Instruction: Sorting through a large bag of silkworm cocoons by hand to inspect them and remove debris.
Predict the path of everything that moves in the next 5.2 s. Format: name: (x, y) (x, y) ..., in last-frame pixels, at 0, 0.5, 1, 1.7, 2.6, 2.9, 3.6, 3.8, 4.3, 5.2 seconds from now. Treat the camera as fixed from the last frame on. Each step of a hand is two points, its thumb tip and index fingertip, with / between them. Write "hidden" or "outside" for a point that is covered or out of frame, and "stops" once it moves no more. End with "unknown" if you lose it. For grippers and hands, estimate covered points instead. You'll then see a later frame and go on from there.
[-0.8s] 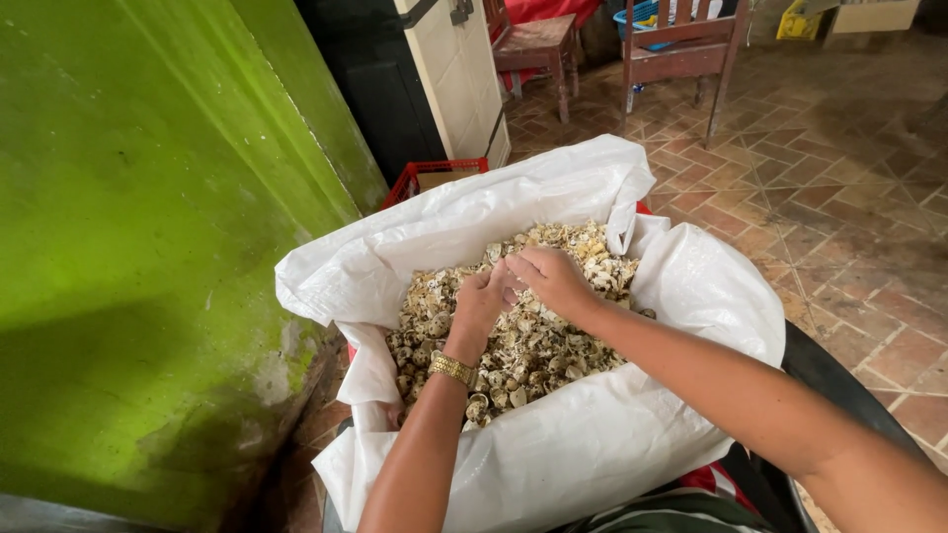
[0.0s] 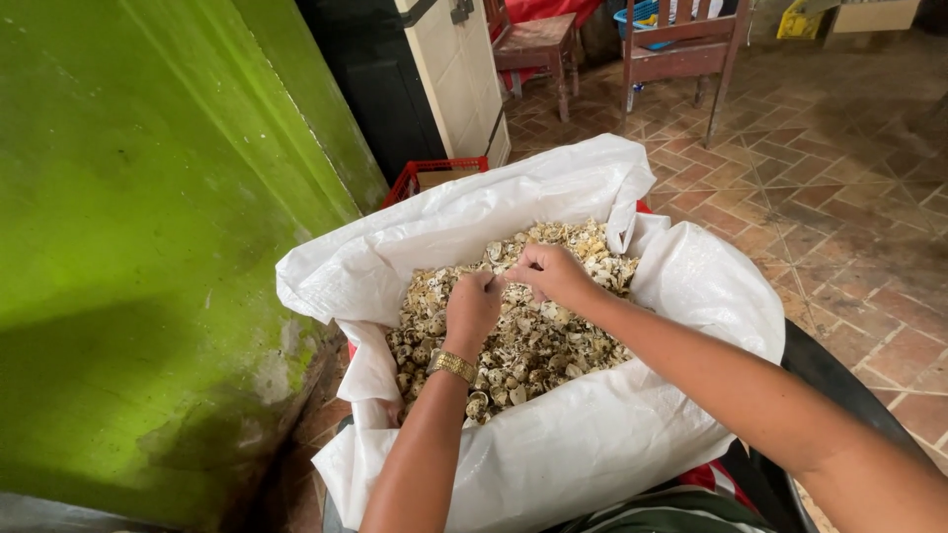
handful of cocoon pieces: hidden hidden hidden (537, 265) (541, 280) (542, 298) hidden hidden hidden hidden
left hand: (496, 280)/(502, 291) (519, 337)/(505, 320) (483, 292)/(477, 308) (503, 324)/(506, 318) (505, 308)/(507, 286) (491, 286)/(500, 283) (510, 270)/(513, 264) (503, 269)/(503, 265) (516, 279)/(521, 275) (496, 269)/(503, 278)
right hand: (508, 274)/(518, 280) (521, 285)/(529, 291) (538, 375)/(513, 335) (523, 263)/(535, 272) (527, 267)/(549, 258) (524, 278)/(531, 271) (503, 284)/(512, 275) (503, 288)/(507, 277) (525, 269)/(530, 288) (504, 289)/(501, 270)

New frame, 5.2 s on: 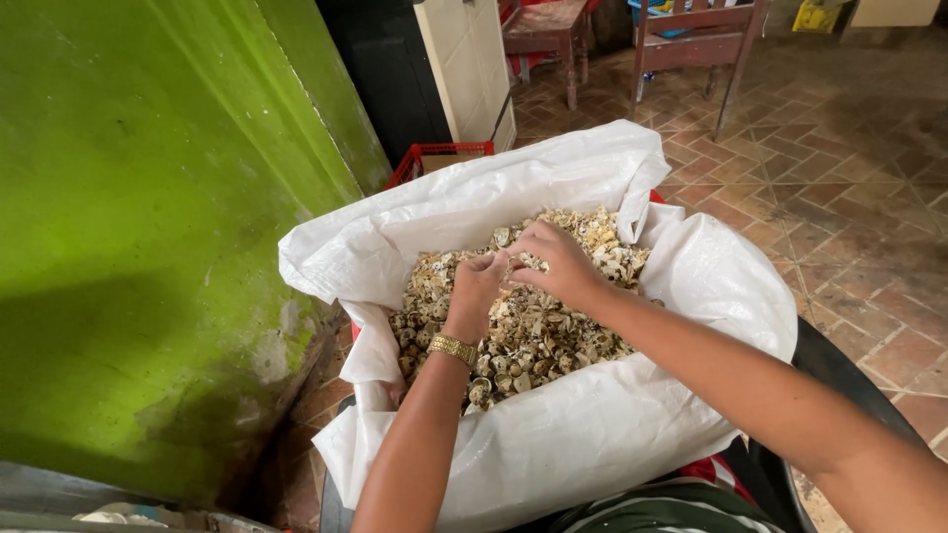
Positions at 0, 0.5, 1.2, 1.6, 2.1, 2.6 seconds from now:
left hand: (502, 255)/(508, 264) (500, 235)/(508, 260) (468, 282)/(455, 285) (482, 297)/(472, 303) (523, 283)/(509, 256) (512, 279)/(505, 273)
right hand: (510, 275)/(507, 256) (509, 270)/(521, 275) (503, 379)/(485, 385) (524, 298)/(510, 292) (519, 275)/(515, 269) (524, 251)/(521, 260)

